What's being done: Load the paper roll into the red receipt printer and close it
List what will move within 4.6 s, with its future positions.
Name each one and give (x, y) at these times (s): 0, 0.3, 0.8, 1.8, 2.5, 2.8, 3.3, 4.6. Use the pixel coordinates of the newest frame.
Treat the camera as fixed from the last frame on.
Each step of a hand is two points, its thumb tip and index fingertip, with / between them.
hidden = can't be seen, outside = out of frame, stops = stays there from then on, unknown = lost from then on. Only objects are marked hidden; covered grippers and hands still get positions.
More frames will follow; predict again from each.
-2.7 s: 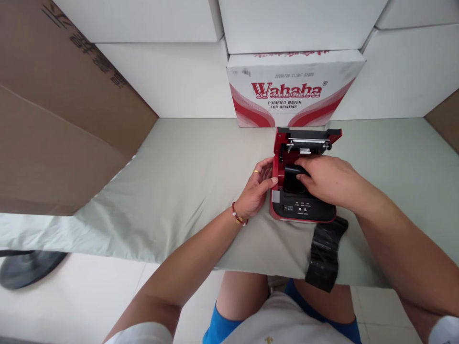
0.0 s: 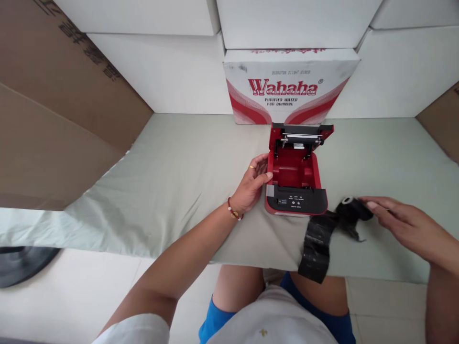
red and black receipt printer lid: (301, 136) (301, 136) (301, 136) (301, 136) (298, 153) (296, 163) (298, 164) (300, 133)
black paper roll with white core: (356, 208) (348, 221) stops
black paper roll with white core: (322, 223) (324, 222) (332, 192) (289, 168) (292, 179) hidden hidden (288, 172)
left hand: (274, 172)/(271, 156) (274, 172)/(271, 156) (272, 172)/(270, 156) (293, 218)/(302, 211) (298, 219)/(313, 221) (295, 223)/(315, 214) (263, 175)/(277, 166) (269, 175)/(277, 161)
right hand: (376, 203)/(352, 189) (337, 215)/(321, 208) (343, 207)/(328, 187) (292, 171)/(283, 165) (327, 157)/(309, 148) (320, 188)/(304, 180) (320, 186)/(303, 181) (300, 168)/(293, 170)

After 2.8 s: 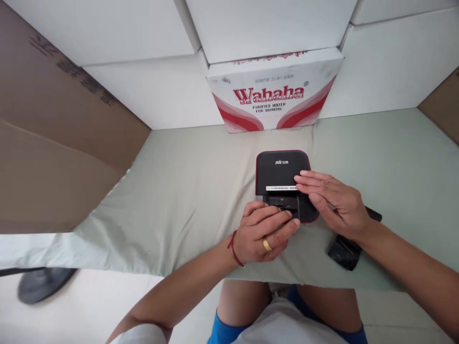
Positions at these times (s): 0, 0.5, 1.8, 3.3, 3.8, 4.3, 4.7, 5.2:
red and black receipt printer lid: (283, 172) (283, 174) (284, 142) stops
black paper roll with white core: (369, 216) (369, 216) (369, 216) (360, 213) (331, 206) (294, 197) (282, 176) (280, 173)
black paper roll with white core: hidden hidden (278, 181) (316, 233) stops
left hand: (286, 236)/(303, 226) (251, 188)/(264, 176) (259, 186)/(267, 170) (257, 180)/(259, 167) (256, 179)/(258, 168) (255, 180)/(258, 174) (272, 229)/(280, 210) (284, 228)/(288, 217)
right hand: (309, 196)/(292, 189) (309, 194)/(290, 191) (289, 175)/(284, 177) (355, 214)/(353, 206) unknown

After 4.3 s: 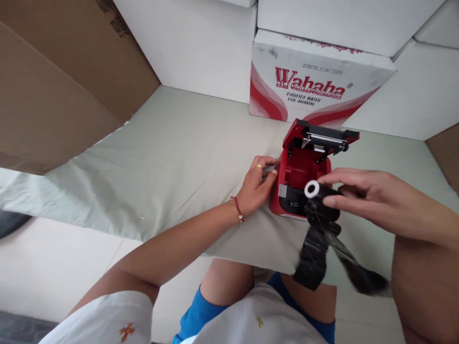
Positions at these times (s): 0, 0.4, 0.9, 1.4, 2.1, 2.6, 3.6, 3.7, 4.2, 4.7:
red and black receipt printer lid: (321, 137) (321, 137) (321, 137) (319, 136) (309, 166) (322, 137) stops
black paper roll with white core: (323, 194) (307, 172) (302, 168) (300, 171) hidden hidden (304, 177) (302, 176) (317, 174) (369, 219)
left hand: (276, 168)/(278, 163) (293, 220)/(312, 202) (301, 221)/(311, 212) (300, 213)/(306, 214) (279, 201)/(293, 164) (282, 196)/(275, 149) (278, 172)/(279, 161) (277, 173)/(278, 162) (278, 173)/(279, 163) (270, 180)/(268, 185)
right hand: (323, 198)/(318, 182) (305, 173)/(299, 170) (302, 169)/(295, 161) (356, 128)/(339, 121) (337, 193)/(320, 183) (349, 244)/(314, 212) (314, 171)/(309, 168) (311, 177)/(305, 173) (321, 180)/(313, 171) (375, 226)/(367, 215)

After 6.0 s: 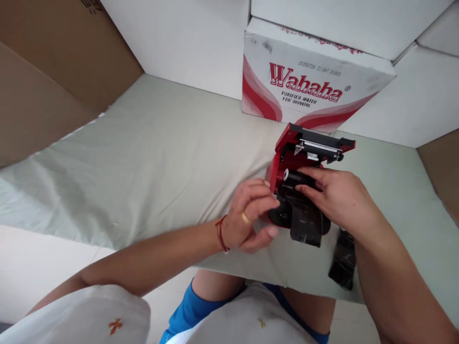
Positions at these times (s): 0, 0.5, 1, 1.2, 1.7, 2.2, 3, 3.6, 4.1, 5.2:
red and black receipt printer lid: (316, 143) (316, 143) (310, 163) (299, 175) (303, 175) (318, 145) stops
black paper roll with white core: (346, 244) (346, 244) (346, 244) (346, 244) (346, 244) (346, 244) (346, 244) (346, 244) (346, 244) (357, 224)
black paper roll with white core: (298, 178) (293, 177) (296, 191) hidden hidden hidden (293, 182) (295, 176) hidden (332, 243)
left hand: (276, 228)/(280, 204) (284, 232)/(295, 223) (279, 227)/(293, 226) (278, 231)/(293, 224) (268, 198)/(285, 182) (275, 204)/(273, 148) (274, 181)/(279, 158) (274, 181)/(279, 159) (273, 180)/(275, 161) (252, 176)/(258, 167)
right hand: (301, 184)/(294, 171) (304, 181)/(300, 174) (359, 178)/(327, 163) (343, 206)/(316, 194) (337, 202)/(315, 198) (320, 245)/(305, 229) (310, 180)/(301, 181) (298, 181)/(297, 174) unknown

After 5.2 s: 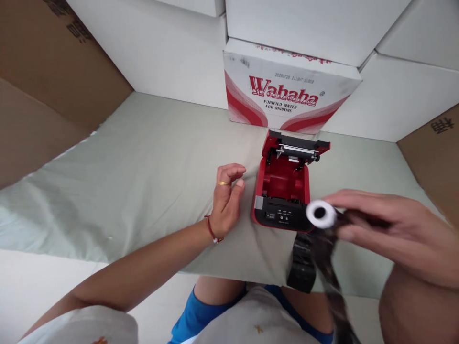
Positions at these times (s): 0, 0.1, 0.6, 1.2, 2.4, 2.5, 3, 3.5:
red and black receipt printer lid: (296, 147) (296, 147) (296, 147) (296, 147) (296, 147) (296, 147) (288, 174) (297, 148)
black paper roll with white core: (334, 217) (298, 193) (282, 183) (280, 183) hidden hidden hidden (279, 186)
left hand: (240, 181)/(246, 172) (241, 192)/(248, 176) (268, 242)/(269, 213) (270, 233)/(285, 222) (265, 203)/(265, 157) (266, 209)/(263, 153) (262, 206)/(254, 151) (261, 189)/(266, 160)
right hand: (333, 238)/(320, 216) (298, 196)/(287, 186) (285, 185)/(278, 180) (356, 137)/(345, 131) (309, 210)/(297, 185) (312, 225)/(294, 194) (315, 241)/(294, 226) (293, 182)/(284, 187)

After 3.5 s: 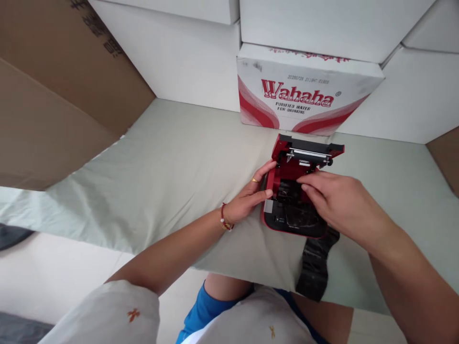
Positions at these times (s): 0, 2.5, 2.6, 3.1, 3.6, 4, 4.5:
black paper roll with white core: (290, 189) (365, 231) stops
black paper roll with white core: (323, 241) (323, 241) (323, 241) (332, 249) (334, 268) (323, 290) (299, 184)
left hand: (271, 191)/(276, 162) (256, 178)/(263, 153) (258, 178)/(266, 157) (261, 174)/(267, 167) (290, 288)/(296, 235) (324, 293)/(331, 258) (270, 259)/(293, 244)
right hand: (304, 185)/(294, 189) (358, 162)/(354, 138) (365, 173)/(360, 160) (329, 244)/(323, 234) (329, 276)/(315, 255) (317, 290)/(298, 267) (302, 186)/(295, 177)

